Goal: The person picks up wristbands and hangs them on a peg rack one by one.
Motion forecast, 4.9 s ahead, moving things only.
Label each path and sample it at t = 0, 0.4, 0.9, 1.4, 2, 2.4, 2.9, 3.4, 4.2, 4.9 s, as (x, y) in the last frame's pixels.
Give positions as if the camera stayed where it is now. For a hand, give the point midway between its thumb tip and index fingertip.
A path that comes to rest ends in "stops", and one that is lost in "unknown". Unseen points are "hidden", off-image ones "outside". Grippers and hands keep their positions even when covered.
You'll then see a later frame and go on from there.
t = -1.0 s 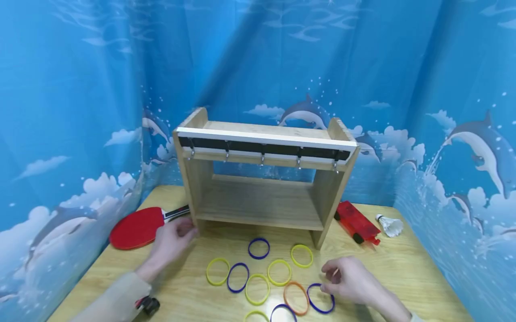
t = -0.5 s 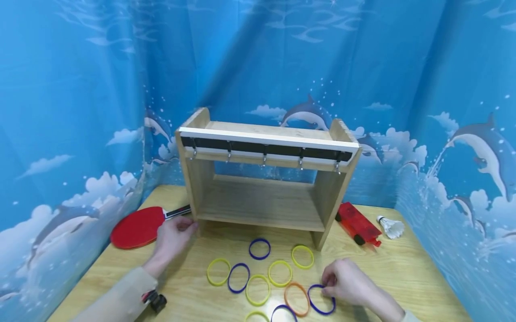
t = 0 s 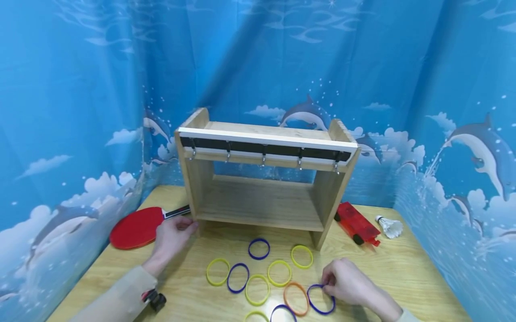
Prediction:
blue wristband: (322, 300) (324, 300) (323, 286) (314, 269) (293, 247) (269, 230) (242, 208) (214, 185) (197, 164) (197, 168)
right hand: (323, 290) (327, 288) (328, 277) (320, 261) (302, 243) (280, 227) (256, 206) (230, 186) (207, 172) (207, 175)

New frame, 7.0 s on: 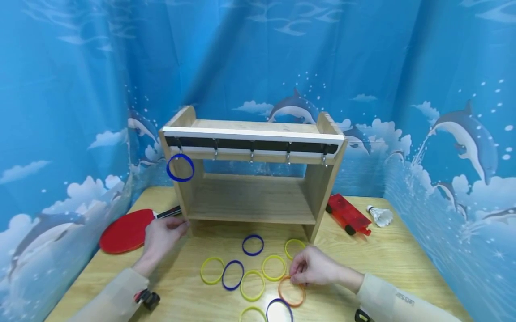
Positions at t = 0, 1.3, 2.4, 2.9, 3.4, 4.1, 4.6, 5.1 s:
orange wristband: (292, 292) (292, 285) (269, 261) (251, 242) (236, 208) (214, 178) (192, 168) (184, 165)
right hand: (292, 282) (295, 273) (274, 250) (262, 232) (250, 204) (228, 180) (205, 176) (196, 170)

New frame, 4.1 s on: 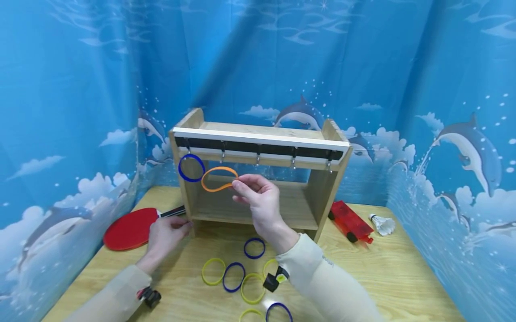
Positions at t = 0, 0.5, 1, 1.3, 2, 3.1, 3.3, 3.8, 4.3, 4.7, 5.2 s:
orange wristband: (220, 179) (198, 168) (190, 166) (189, 168) stops
right hand: (234, 181) (212, 176) (204, 171) (201, 176) (200, 177) (245, 232) (265, 259) (280, 297) (279, 309) stops

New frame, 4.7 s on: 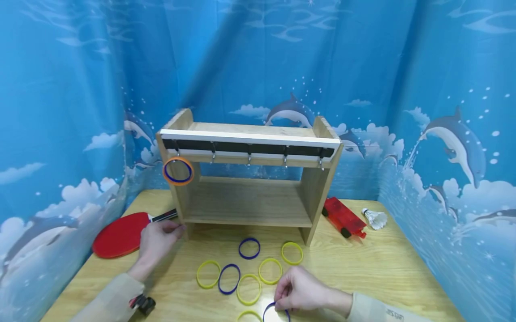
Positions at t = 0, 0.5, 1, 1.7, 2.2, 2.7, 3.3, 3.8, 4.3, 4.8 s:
blue wristband: (277, 314) (277, 313) (279, 313) (273, 300) (268, 276) (258, 254) (242, 219) (232, 192) (220, 174) (217, 169)
right hand: (276, 309) (277, 309) (278, 306) (276, 288) (271, 263) (264, 241) (255, 212) (247, 192) (235, 181) (229, 177)

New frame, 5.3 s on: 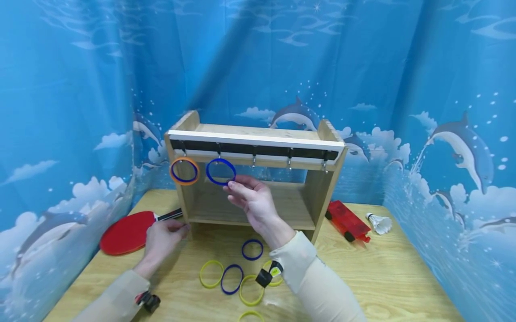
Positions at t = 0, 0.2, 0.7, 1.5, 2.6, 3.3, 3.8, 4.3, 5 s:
yellow wristband: (272, 273) (272, 273) (272, 273) (272, 273) (274, 274) (274, 274) (273, 276) (272, 273) (262, 249)
right hand: (229, 182) (228, 182) (233, 190) (276, 264) (272, 262) (274, 262) (274, 265) (274, 263) (266, 241)

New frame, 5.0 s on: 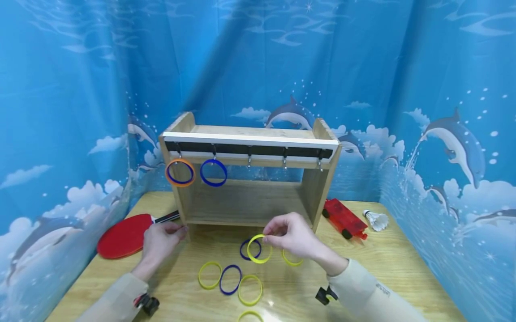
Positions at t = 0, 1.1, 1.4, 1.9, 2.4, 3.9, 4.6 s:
yellow wristband: (260, 249) (229, 195) (220, 179) (215, 169) (214, 172) stops
right hand: (264, 241) (244, 194) (235, 183) (228, 175) (225, 178) (296, 265) (294, 267)

